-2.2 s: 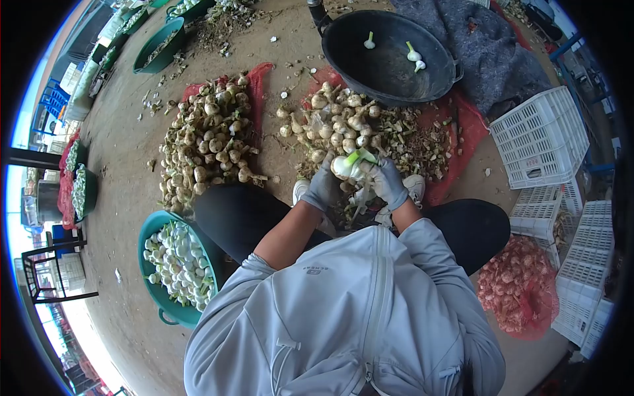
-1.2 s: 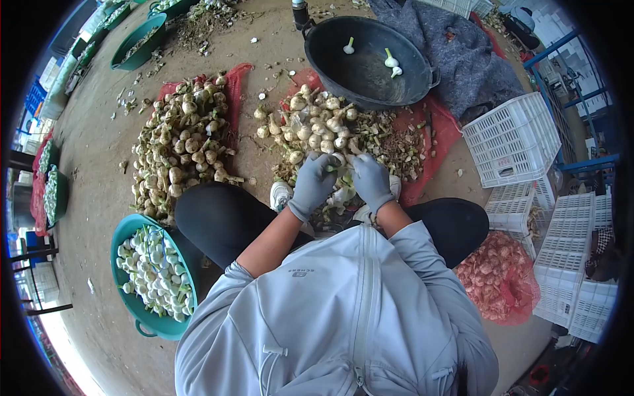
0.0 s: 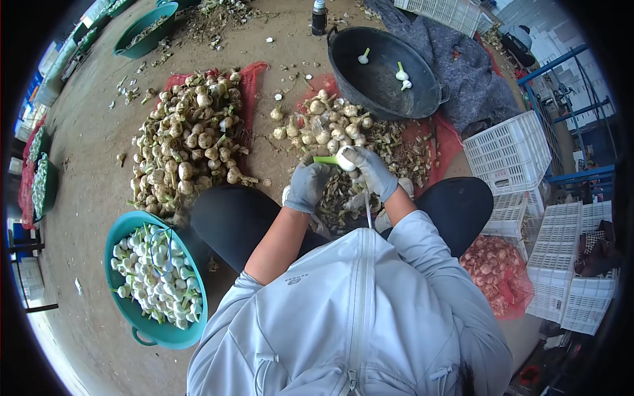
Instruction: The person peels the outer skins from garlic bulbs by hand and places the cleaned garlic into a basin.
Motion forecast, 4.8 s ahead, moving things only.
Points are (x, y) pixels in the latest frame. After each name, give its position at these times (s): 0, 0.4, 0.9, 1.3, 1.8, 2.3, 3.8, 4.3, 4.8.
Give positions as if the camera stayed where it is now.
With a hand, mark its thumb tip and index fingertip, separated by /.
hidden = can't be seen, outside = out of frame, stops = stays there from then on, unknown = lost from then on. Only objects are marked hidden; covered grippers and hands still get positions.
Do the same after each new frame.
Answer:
garlic bulb with green stem: (346, 158) (397, 102) (377, 102) (361, 65) stops
garlic bulb with green stem: hidden hidden (310, 165) (334, 159) (358, 167) (347, 172) (336, 176) (337, 178) (347, 180)
small peeling knife: hidden hidden hidden (370, 151) hidden hidden (368, 176) (369, 173) hidden
left hand: (324, 169)/(327, 156) (300, 145)/(296, 140) (323, 168)/(315, 157) (348, 156)/(335, 140) (363, 192)/(363, 160) (353, 169)/(354, 157) (362, 181)/(345, 161) (362, 181)/(353, 163) (368, 182)/(364, 160)
right hand: (347, 151)/(340, 154) (392, 91)/(394, 97) (398, 102)/(403, 102) (367, 153)/(367, 150) (364, 174)/(363, 173) (367, 159)/(365, 163) (371, 174)/(370, 169) (368, 175)/(373, 175) (373, 166)/(368, 163)

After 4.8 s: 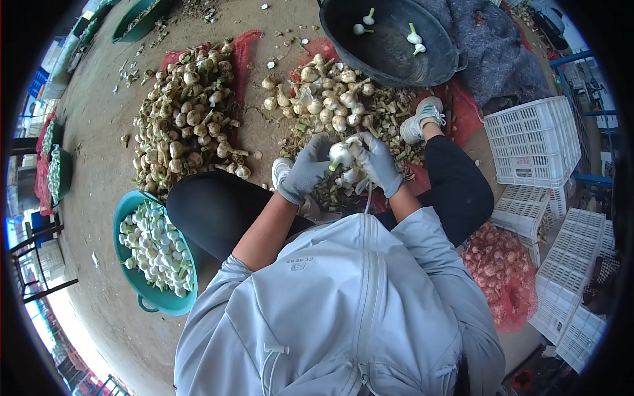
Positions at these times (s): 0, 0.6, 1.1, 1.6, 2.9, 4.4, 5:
garlic bulb with green stem: (341, 153) (332, 123) (397, 46) (407, 46) stops
garlic bulb with green stem: (269, 103) (269, 103) (269, 103) (274, 108) (329, 153) (327, 152) (339, 156)
left hand: (340, 165)/(339, 138) (329, 115)/(335, 105) (267, 104)/(261, 100) (279, 111)/(273, 107) (315, 141)/(327, 150) (334, 165)/(322, 138) (338, 167)/(338, 139)
right hand: (351, 145)/(348, 141) (395, 122)/(387, 128) (363, 137)/(360, 121) (344, 137)/(345, 135) (340, 140)/(338, 145) (346, 161)/(348, 155) (350, 154)/(351, 148)

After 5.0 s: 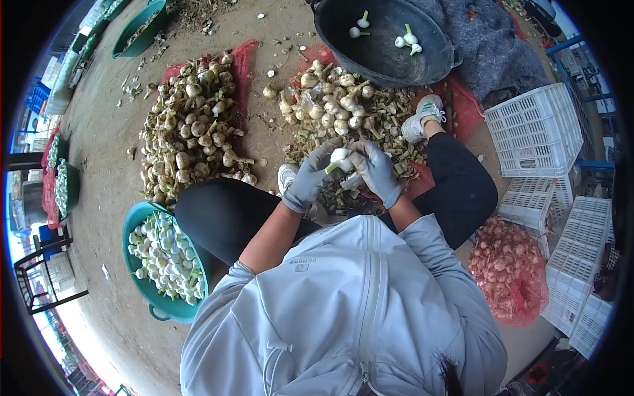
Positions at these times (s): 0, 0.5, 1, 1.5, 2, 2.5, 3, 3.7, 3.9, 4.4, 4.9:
garlic bulb with green stem: (341, 158) (332, 146) (387, 55) (412, 74) stops
garlic bulb with green stem: (269, 91) (269, 91) (269, 91) (275, 90) (312, 104) (343, 165) (341, 170) (331, 164) (344, 161) (341, 157) (341, 165)
left hand: (340, 169)/(339, 142) (324, 139)/(336, 134) (303, 78)/(299, 75) (280, 93)/(276, 91) (318, 102)/(316, 97) (347, 178)/(341, 162) (350, 183)/(343, 164) (315, 149)/(338, 152) (332, 156)/(336, 157) (334, 160)/(338, 145) (342, 171)/(335, 153)
right hand: (352, 155)/(352, 150) (367, 139)/(367, 138) (355, 147)/(356, 136) (344, 148)/(341, 143) (361, 135)/(358, 126) (346, 163)/(351, 162) (344, 165)/(350, 166) (352, 155)/(348, 151) (354, 154)/(352, 150) (373, 144)/(371, 147) (358, 167)/(357, 162)

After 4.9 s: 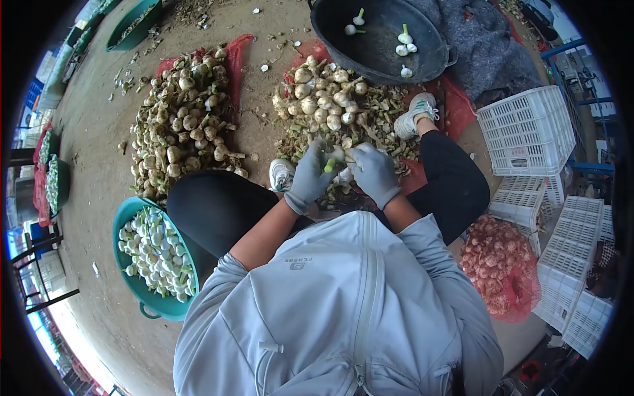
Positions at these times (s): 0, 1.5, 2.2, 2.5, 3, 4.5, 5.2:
garlic bulb with green stem: (335, 158) (339, 102) (389, 20) stops
large garlic bulb with green stem: hidden (310, 87) (303, 90) (303, 97) (327, 138) (331, 148) (331, 144)
small peeling knife: (349, 158) hidden hidden hidden (344, 128) hidden (349, 152)
left hand: (336, 165)/(329, 146) (334, 104)/(335, 98) (317, 109)/(304, 95) (294, 103)/(297, 94) (329, 156)/(320, 122) (339, 151)/(328, 139) (339, 159)/(330, 129)
right hand: (352, 161)/(351, 156) (343, 160)/(347, 160) (339, 163)/(337, 163) (353, 141)/(352, 136) (348, 132)/(351, 128) (345, 151)/(340, 147) (352, 153)/(352, 144)

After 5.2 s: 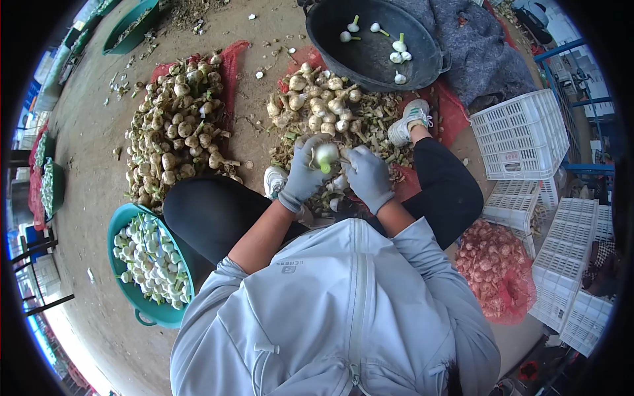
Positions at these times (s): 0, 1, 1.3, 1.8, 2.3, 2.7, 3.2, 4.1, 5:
large garlic bulb with green stem: (326, 154) (319, 154) (327, 154) (329, 157) (344, 66) (384, 40) stops
garlic bulb with green stem: hidden hidden hidden hidden hidden (314, 107) (336, 164) (338, 161) (337, 157)
left hand: (334, 168)/(325, 138) (307, 144)/(324, 138) (314, 144)/(327, 136) (323, 146)/(335, 139) (345, 59)/(345, 57) (327, 117)/(320, 103) (343, 171)/(337, 148) (335, 165)/(338, 149) (326, 156)/(335, 145)
right hand: (346, 162)/(346, 153) (375, 139)/(380, 136) (339, 159)/(345, 144) (348, 142)/(349, 139) (342, 153)/(342, 158) (342, 151)/(341, 148) (345, 146)/(345, 150) (349, 153)/(348, 149) (377, 151)/(376, 152)

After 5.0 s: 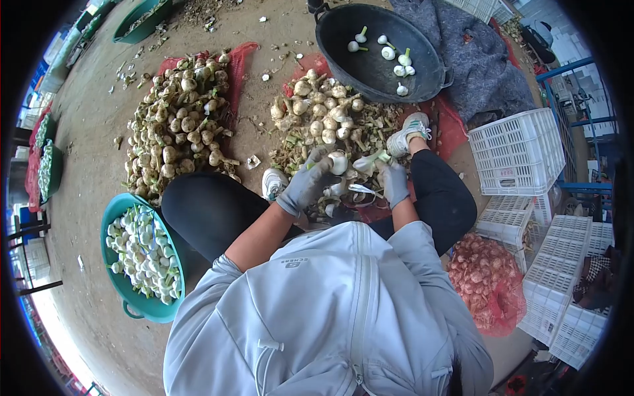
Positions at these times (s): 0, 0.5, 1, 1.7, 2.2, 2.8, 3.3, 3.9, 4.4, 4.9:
garlic bulb with green stem: (337, 162) (333, 170) (335, 171) (349, 113) (377, 39) (377, 39) (377, 39) (377, 39) (377, 39) hidden
garlic bulb with green stem: hidden hidden hidden hidden (315, 127) (334, 158) (344, 167) (337, 173) (335, 176) (328, 170)
left hand: (328, 160)/(336, 150) (336, 182)/(337, 157) (330, 164)/(332, 151) (351, 104)/(354, 99) (321, 129)/(310, 123) (337, 166)/(336, 145) (344, 190)/(336, 156) (327, 163)/(340, 162) (337, 183)/(330, 171) (338, 184)/(333, 162)
right hand: (376, 160)/(375, 160) (353, 176)/(351, 168) (348, 169)/(351, 164) (355, 168)/(359, 171) (347, 173)/(346, 175) (348, 158)/(347, 157) (347, 168)/(347, 172) (349, 157)/(345, 157) (342, 182)/(341, 179) (339, 175)/(336, 179)

